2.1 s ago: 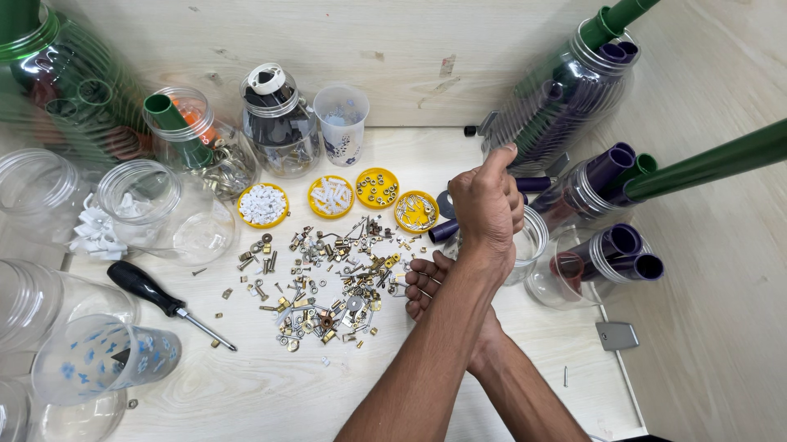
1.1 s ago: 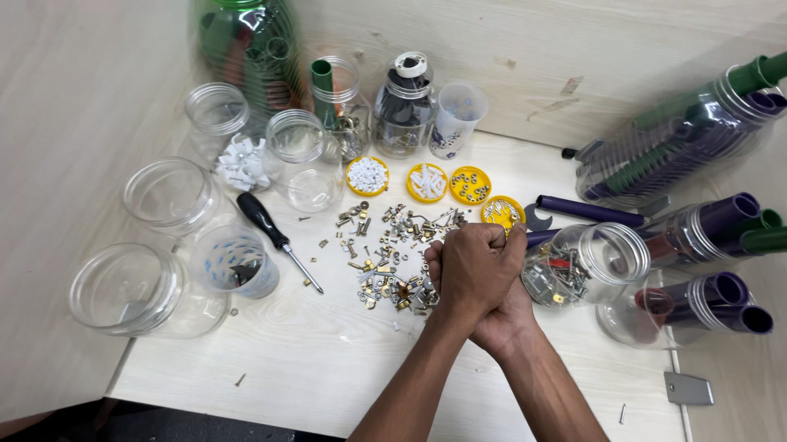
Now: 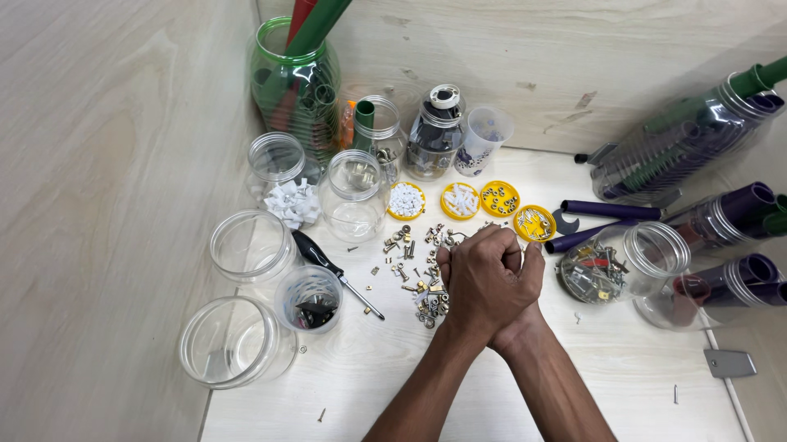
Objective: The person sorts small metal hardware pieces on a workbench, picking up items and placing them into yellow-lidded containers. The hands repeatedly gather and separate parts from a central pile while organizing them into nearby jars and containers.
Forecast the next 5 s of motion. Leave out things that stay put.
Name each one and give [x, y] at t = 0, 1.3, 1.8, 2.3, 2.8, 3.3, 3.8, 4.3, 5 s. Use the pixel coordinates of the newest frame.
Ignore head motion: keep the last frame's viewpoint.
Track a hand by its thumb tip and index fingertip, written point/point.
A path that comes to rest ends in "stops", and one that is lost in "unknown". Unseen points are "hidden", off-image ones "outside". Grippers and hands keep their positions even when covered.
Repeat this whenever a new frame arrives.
translucent cup with dark floral print: [482, 140] [485, 132] [493, 168] [493, 175] [493, 174] [492, 164] [486, 153] stops
handful of grey screws: hidden [525, 222] [540, 215] [519, 195] hidden hidden hidden hidden hidden
left hand: [533, 247]/[507, 269] [499, 171]/[492, 137] [488, 194]/[486, 186] [488, 207]/[486, 198] [489, 208]/[487, 197] [494, 188]/[487, 184] [478, 203]/[467, 175] [451, 297]/[434, 273] [460, 313]/[449, 288]
right hand: [513, 232]/[481, 240] [532, 188]/[517, 187] [569, 186]/[527, 187] [587, 172]/[513, 189] [591, 165]/[515, 191] [590, 158]/[529, 166] [540, 225]/[523, 224] [483, 308]/[516, 263] [480, 281]/[485, 265]

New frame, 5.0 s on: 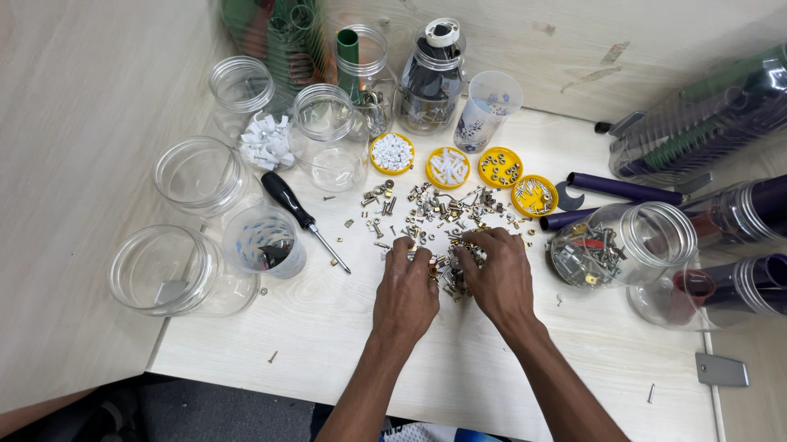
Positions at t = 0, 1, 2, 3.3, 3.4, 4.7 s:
small silver screw: hidden hidden hidden [460, 216] [459, 219] [497, 114]
left hand: [431, 284]/[424, 257] [434, 265]/[426, 249] [431, 247]/[428, 253] [462, 199]/[470, 200] [459, 206]/[466, 202] [502, 99]/[496, 96]
right hand: [458, 254]/[467, 237] [457, 234]/[456, 224] [459, 237]/[463, 236] [474, 200]/[473, 198] [480, 197]/[476, 197] [482, 224]/[474, 228]

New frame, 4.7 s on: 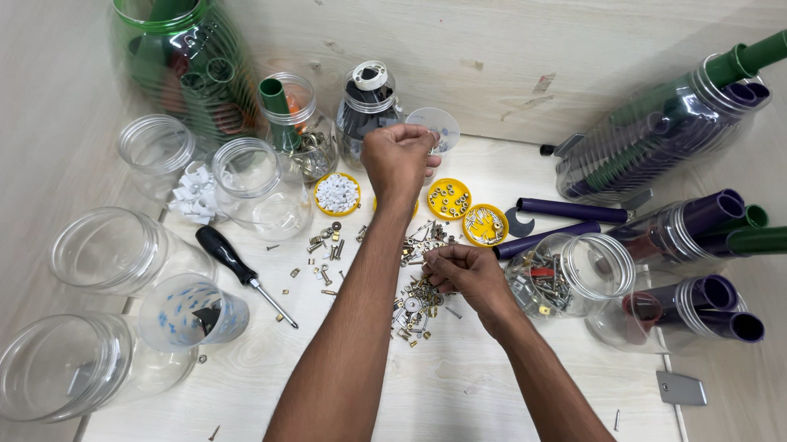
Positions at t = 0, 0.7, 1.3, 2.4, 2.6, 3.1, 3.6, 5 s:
left hand: [435, 134]/[430, 131] [425, 142]/[419, 154] [360, 291]/[342, 274] [343, 280]/[346, 276] [351, 278]/[352, 273] [358, 268]/[364, 270] [352, 262]/[356, 267] [349, 257]/[342, 258]
right hand: [430, 258]/[424, 262] [431, 265]/[427, 267] [431, 254]/[438, 232] [360, 266]/[369, 262] [367, 266]/[377, 262] [413, 261]/[417, 257] [387, 275]/[387, 265] [383, 283]/[382, 274]

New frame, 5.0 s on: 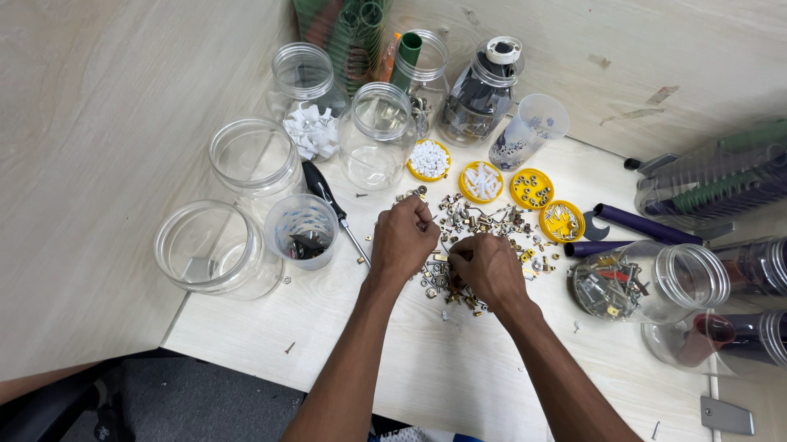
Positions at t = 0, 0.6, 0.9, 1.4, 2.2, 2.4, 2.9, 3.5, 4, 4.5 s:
small silver screw: hidden hidden hidden hidden [503, 237] [514, 233] [538, 135] hidden hidden hidden
left hand: [432, 226]/[426, 225] [434, 238]/[432, 232] [438, 238]/[434, 234] [441, 224]/[442, 214] [503, 228]/[506, 229] [513, 229]/[514, 229] [541, 100]/[524, 124] [491, 146]/[500, 166] [439, 260]/[414, 259] [465, 332]/[417, 257]
right hand: [455, 259]/[455, 250] [449, 250]/[452, 246] [441, 246]/[456, 242] [458, 242]/[473, 242] [511, 241]/[510, 231] [523, 237]/[518, 230] [540, 233]/[531, 232] [517, 254]/[507, 254] [514, 275]/[522, 265] [488, 302]/[533, 275]

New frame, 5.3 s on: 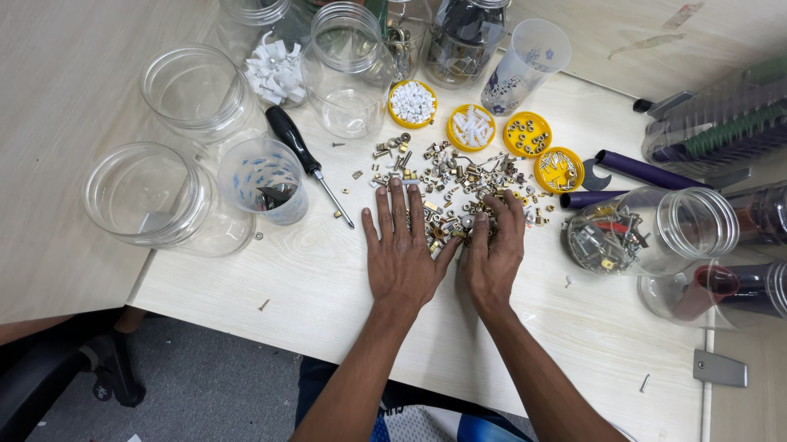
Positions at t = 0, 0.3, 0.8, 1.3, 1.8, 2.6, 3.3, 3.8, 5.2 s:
pile of small metal hardware: [453, 196] [454, 196] [455, 192] [454, 189] [448, 189] [455, 188] [463, 184] [468, 189] [468, 189]
left hand: [457, 238]/[408, 188] [457, 225]/[411, 175] [436, 219]/[424, 184] [434, 219]/[434, 199] [432, 230]/[437, 208] [444, 224]/[444, 205] [444, 227]/[449, 213] [448, 224]/[445, 212] [440, 222]/[438, 211]
right hand: [483, 214]/[486, 197] [488, 210]/[490, 192] [488, 224]/[488, 205] [495, 226]/[494, 209] [455, 219]/[459, 209] [457, 238]/[459, 221] [460, 235]/[462, 228] [494, 213]/[493, 215] [482, 223]/[482, 225]

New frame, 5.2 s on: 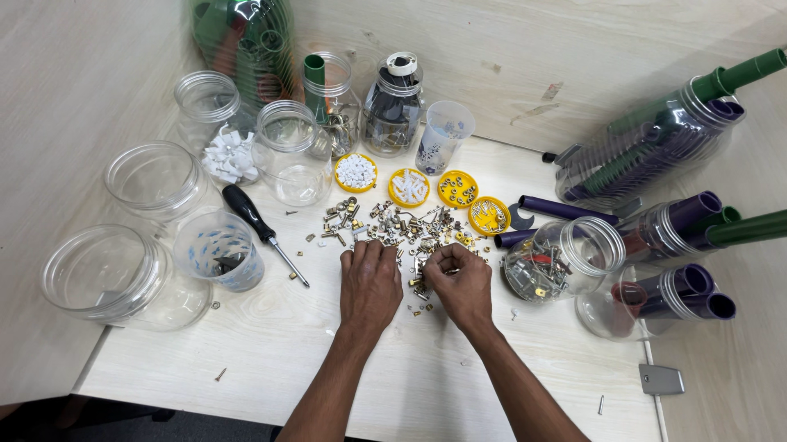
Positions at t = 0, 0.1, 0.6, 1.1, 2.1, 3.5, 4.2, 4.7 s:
small silver screw: hidden hidden hidden hidden [416, 249] [461, 132] hidden hidden
left hand: [393, 268]/[391, 259] [391, 268]/[388, 256] [383, 263]/[382, 253] [387, 264]/[390, 260] [418, 263]/[416, 257] [407, 177]/[411, 183] [359, 223]/[363, 229] [327, 257]/[325, 257]
right hand: [430, 264]/[431, 266] [437, 263]/[437, 265] [450, 266]/[442, 258] [442, 260]/[434, 253] [422, 251]/[417, 244] [476, 133]/[472, 133] [461, 209]/[454, 207] [429, 239]/[424, 238]

